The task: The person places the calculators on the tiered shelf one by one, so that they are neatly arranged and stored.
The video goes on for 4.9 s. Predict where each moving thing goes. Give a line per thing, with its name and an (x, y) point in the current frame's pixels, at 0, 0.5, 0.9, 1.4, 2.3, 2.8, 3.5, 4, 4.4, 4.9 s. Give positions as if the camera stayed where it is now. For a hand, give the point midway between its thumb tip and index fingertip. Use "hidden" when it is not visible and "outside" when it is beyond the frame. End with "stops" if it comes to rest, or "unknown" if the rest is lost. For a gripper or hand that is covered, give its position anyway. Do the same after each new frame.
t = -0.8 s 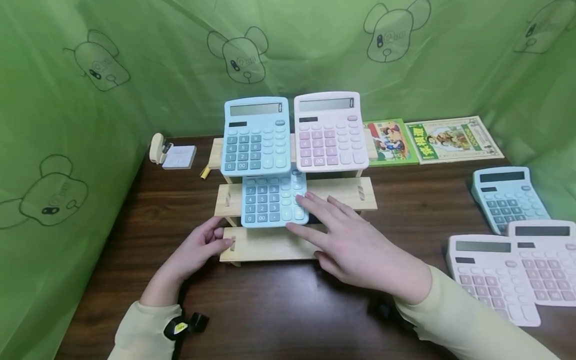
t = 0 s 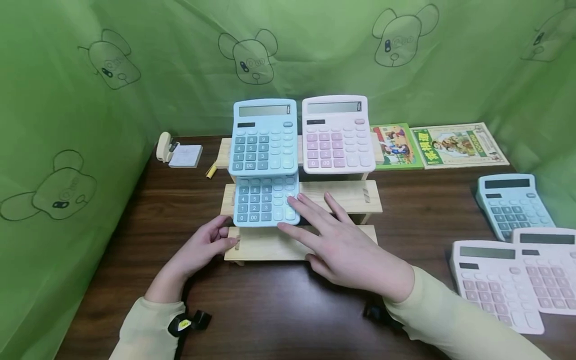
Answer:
pink calculator: (496, 284) (496, 284) (496, 284) (496, 284) (496, 284) (496, 284) (489, 281) (480, 280) (471, 272) (455, 255)
right hand: (294, 244) (295, 242) (316, 243) (352, 247) (433, 250) (459, 260) (452, 260) (442, 253) (435, 245) (424, 230)

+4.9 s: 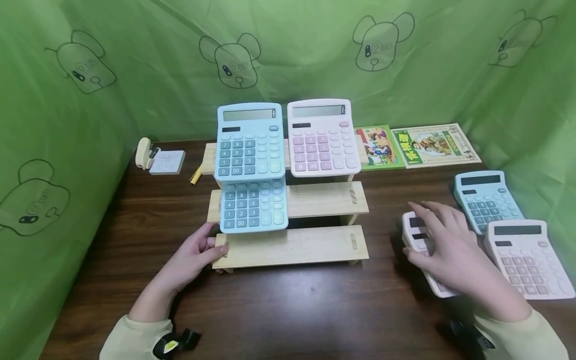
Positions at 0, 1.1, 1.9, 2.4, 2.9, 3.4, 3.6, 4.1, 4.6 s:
pink calculator: (440, 251) (390, 223) (372, 218) (365, 219) (354, 220) (349, 218) (345, 216) (336, 214) (325, 209)
right hand: (409, 227) (363, 205) (342, 211) (333, 217) (323, 230) (326, 231) (323, 228) (319, 238) (326, 229)

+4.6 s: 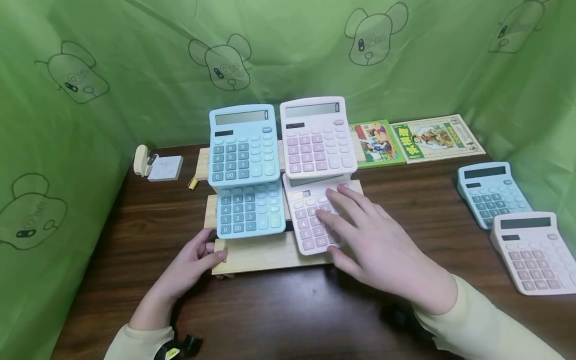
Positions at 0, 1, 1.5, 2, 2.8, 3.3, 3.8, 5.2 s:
pink calculator: (322, 210) (320, 203) (319, 201) (319, 193) stops
right hand: (323, 231) (318, 224) (317, 224) (315, 214) (335, 220) (371, 208) (435, 182) (438, 194)

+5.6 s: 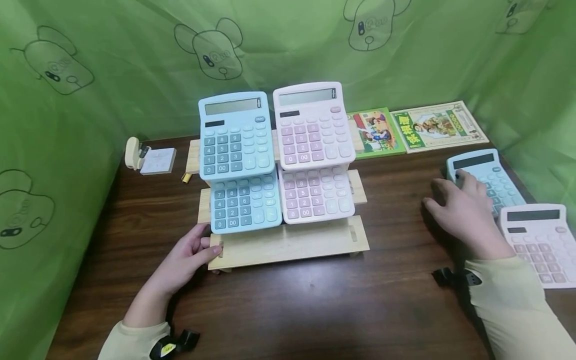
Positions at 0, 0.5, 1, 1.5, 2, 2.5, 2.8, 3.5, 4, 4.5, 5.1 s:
blue calculator: (486, 183) (475, 184) (463, 186) (430, 191) (423, 193) (418, 191) (418, 192) (406, 242) (371, 270) (331, 264) (313, 257)
right hand: (434, 188) (426, 189) (421, 190) (394, 199) (413, 185) (405, 196) (406, 193) (400, 248) (361, 283) (319, 274) (303, 276)

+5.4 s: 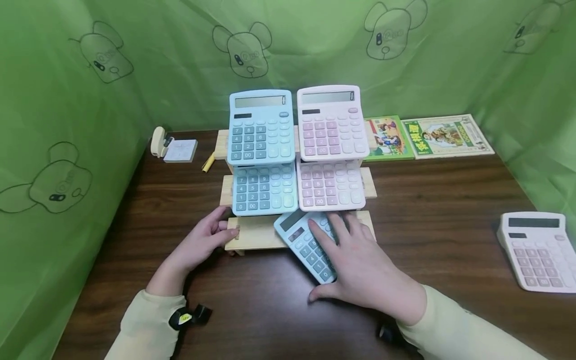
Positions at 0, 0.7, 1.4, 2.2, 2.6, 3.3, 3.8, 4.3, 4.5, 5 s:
blue calculator: (317, 242) (303, 243) (282, 231) (268, 230) stops
right hand: (308, 261) (306, 256) (292, 249) (280, 251) (298, 249) (348, 241) (396, 214) (463, 191) (475, 197) (507, 209)

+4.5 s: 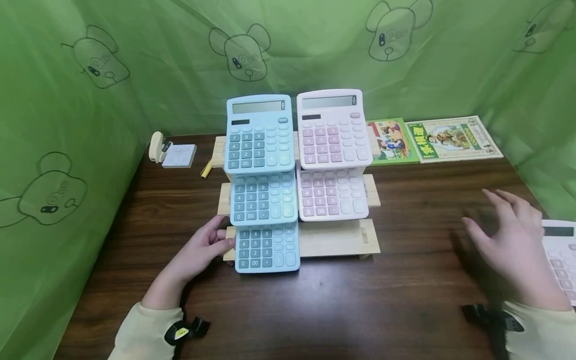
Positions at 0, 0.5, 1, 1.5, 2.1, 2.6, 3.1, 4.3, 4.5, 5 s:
pink calculator: (555, 262) (555, 262) (552, 259) (548, 249) (524, 235) (509, 231) (495, 229) (400, 250) (389, 256) (375, 268)
right hand: (484, 204) (518, 217) (509, 215) (512, 214) (511, 213) (491, 216) (481, 219) (383, 258) (374, 267) (362, 277)

